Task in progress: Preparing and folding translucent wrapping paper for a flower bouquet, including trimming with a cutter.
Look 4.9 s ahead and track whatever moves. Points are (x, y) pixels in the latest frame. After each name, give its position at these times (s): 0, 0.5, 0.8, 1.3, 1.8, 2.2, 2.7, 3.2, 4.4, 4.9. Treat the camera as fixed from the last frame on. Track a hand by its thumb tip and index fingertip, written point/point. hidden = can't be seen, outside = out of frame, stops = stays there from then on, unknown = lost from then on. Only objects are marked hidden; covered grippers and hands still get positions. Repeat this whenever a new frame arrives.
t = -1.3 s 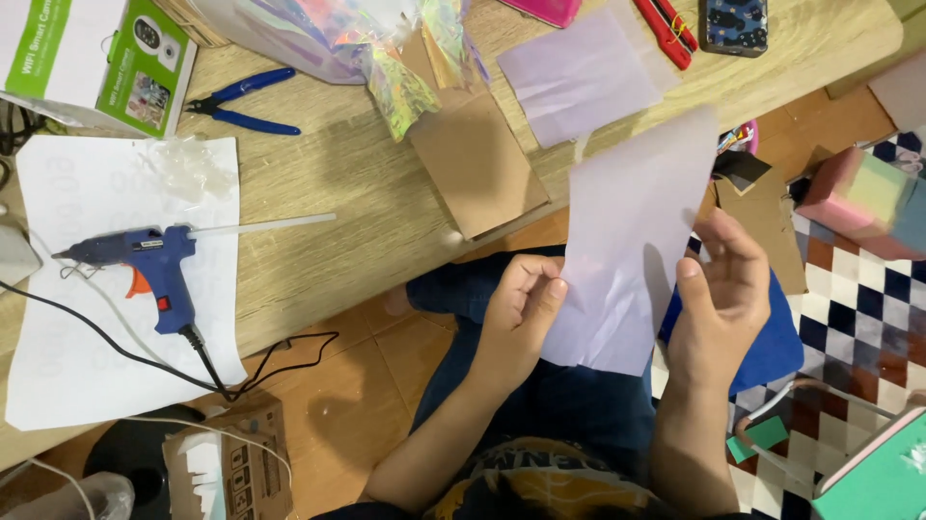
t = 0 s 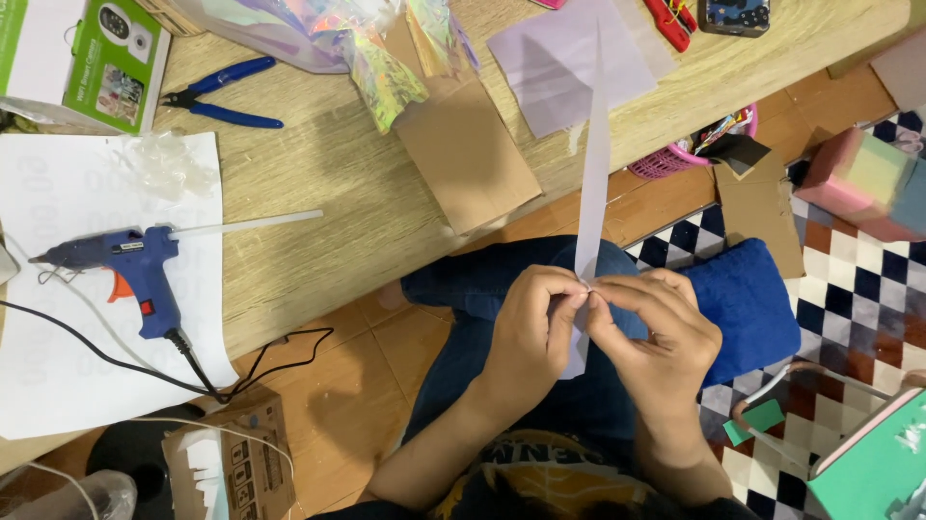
translucent lilac wrapping paper sheet: (592, 217) (601, 209) (616, 209) (612, 255) (621, 204) (586, 228) (581, 235) (556, 236) (530, 207) (502, 229)
left hand: (577, 287)/(584, 292) (572, 289)/(575, 291) (551, 288)/(550, 258) (545, 272)/(528, 212) (589, 295)/(593, 297) (584, 302)/(582, 294) (597, 301)/(586, 269) (595, 308)/(582, 275) (593, 302)/(577, 289) (592, 319)/(589, 304)
right hand: (588, 286)/(589, 294) (598, 283)/(603, 292) (703, 253)/(737, 229) (651, 265)/(666, 216) (702, 212)/(765, 187) (593, 317)/(624, 286) (614, 293)/(624, 298) (616, 304)/(620, 307) (600, 288)/(601, 301) (610, 296)/(612, 306)

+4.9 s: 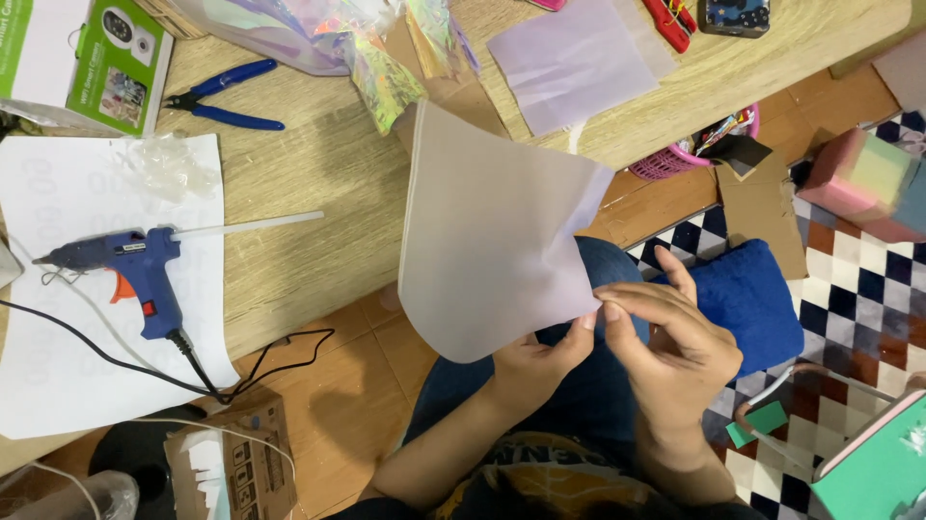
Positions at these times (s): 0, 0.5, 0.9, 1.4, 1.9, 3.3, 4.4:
translucent lilac wrapping paper sheet: (499, 231) (532, 214) (494, 205) (470, 240) (501, 258) (567, 254) (602, 278)
small piece of clear tape: hidden (642, 271) (690, 254) (504, 300) (505, 303) hidden hidden
left hand: (590, 321)/(587, 306) (563, 294)/(551, 279) (504, 264)/(485, 233) (500, 310)/(505, 286) (503, 314)/(502, 308) (170, 175)/(73, 150) (550, 296)/(557, 247)
right hand: (607, 297)/(609, 308) (661, 265)/(657, 273) (712, 251)/(712, 253) (506, 304)/(505, 301) (515, 313)/(509, 296) (591, 257)/(612, 210) (655, 246)/(694, 191)

